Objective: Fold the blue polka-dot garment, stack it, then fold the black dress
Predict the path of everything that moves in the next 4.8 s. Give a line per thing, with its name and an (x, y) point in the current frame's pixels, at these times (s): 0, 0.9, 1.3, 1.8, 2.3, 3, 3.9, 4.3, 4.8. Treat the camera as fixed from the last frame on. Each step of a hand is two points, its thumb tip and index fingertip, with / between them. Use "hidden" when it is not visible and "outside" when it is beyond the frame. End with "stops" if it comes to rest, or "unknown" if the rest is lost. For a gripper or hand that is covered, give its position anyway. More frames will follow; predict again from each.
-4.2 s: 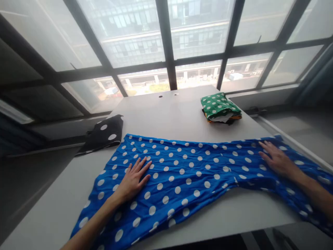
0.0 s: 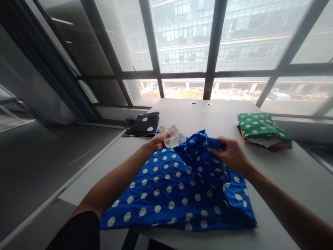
blue polka-dot garment: (185, 184) (179, 179) (179, 180) (176, 184) (202, 178) (201, 178) (201, 180) (205, 180) (205, 180)
left hand: (173, 137)/(174, 136) (158, 139)/(156, 138) (153, 139)/(152, 137) (165, 164)/(168, 154) (193, 160)/(194, 151) (191, 158)/(192, 149) unknown
right hand: (210, 149)/(210, 149) (121, 223)/(122, 216) (112, 237)/(115, 225) (194, 169)/(199, 158) (239, 158)/(243, 151) (254, 167)/(254, 166) (267, 203)/(264, 194) (265, 200)/(263, 183) (225, 171)/(227, 160)

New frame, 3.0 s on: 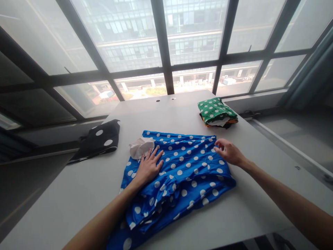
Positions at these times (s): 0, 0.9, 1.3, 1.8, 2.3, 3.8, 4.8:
right hand: (215, 149)/(216, 147) (230, 174)/(227, 167) (227, 173)/(225, 159) (196, 160)/(196, 149) (201, 157)/(201, 146) unknown

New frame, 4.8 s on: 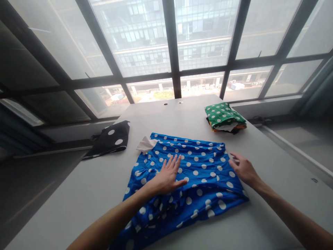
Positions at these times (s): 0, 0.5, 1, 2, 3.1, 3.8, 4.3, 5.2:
blue polka-dot garment: (182, 182) (182, 182) (186, 181) (183, 181) (199, 176) (178, 185) (177, 183) (179, 185)
left hand: (187, 181)/(182, 158) (198, 186)/(201, 171) (217, 153)/(215, 150) (225, 145)/(222, 143) (226, 120)/(226, 126) (161, 138)/(159, 146) (154, 149)/(154, 152) (174, 161)/(170, 150)
right hand: (228, 159)/(228, 152) (228, 164)/(228, 164) unknown

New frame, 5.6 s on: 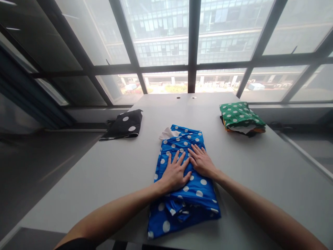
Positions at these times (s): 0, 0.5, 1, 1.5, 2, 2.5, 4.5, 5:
blue polka-dot garment: (184, 178) (185, 157) (190, 147) (189, 147) (189, 147) (189, 147) (185, 145) (169, 146)
left hand: (191, 173)/(191, 159) (180, 154)/(191, 151) (192, 144)/(194, 134) (183, 136)/(181, 131) (176, 135)/(174, 130) (192, 147)/(192, 137) (192, 143)/(190, 135) unknown
right hand: (190, 158)/(188, 149) (194, 161)/(196, 150) (191, 136)/(189, 129) (197, 136)/(200, 129) (205, 137)/(207, 130) (194, 142)/(192, 133) (205, 134)/(205, 131) (163, 139)/(164, 133)

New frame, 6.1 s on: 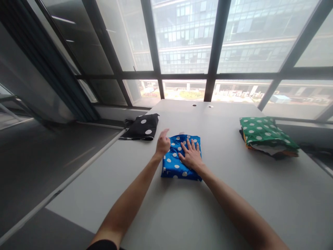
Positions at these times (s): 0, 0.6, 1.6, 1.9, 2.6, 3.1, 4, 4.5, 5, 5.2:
blue polka-dot garment: (182, 158) (181, 156) (182, 156) (182, 156) (189, 164) (187, 166) (265, 153) (265, 131) (263, 129) (269, 131)
left hand: (170, 139)/(170, 130) (185, 151)/(186, 143) (169, 172)/(178, 168) (177, 179)/(185, 176) (201, 151)/(201, 144) (201, 150)/(197, 148) (255, 133)/(247, 130) (258, 115)/(249, 110) (256, 126)/(254, 121) (232, 131)/(230, 125)
right hand: (179, 153)/(182, 142) (183, 154)/(185, 143) (196, 178)/(190, 172) (207, 169)/(201, 170) (221, 175)/(219, 176) (209, 171)/(207, 166) (287, 137)/(287, 133) (273, 115)/(281, 111) unknown

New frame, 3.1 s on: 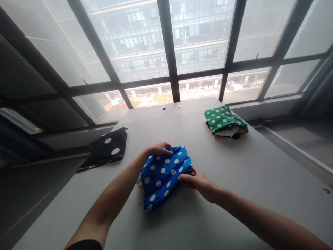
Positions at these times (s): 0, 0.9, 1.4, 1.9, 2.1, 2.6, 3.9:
blue polka-dot garment: (164, 175) (227, 138) (225, 119) (223, 118) (227, 118) stops
black polka-dot dress: (107, 149) (107, 149) (107, 149) (107, 149) (107, 149) (107, 149) (121, 153)
left hand: (174, 154)/(171, 153) (213, 124)/(208, 123) (215, 107)/(208, 105) (216, 117)/(214, 113) (199, 126)/(197, 121) (172, 152)/(173, 146) (146, 150)/(148, 149)
right hand: (180, 175)/(181, 169) (235, 121)/(235, 117) (225, 104)/(230, 100) unknown

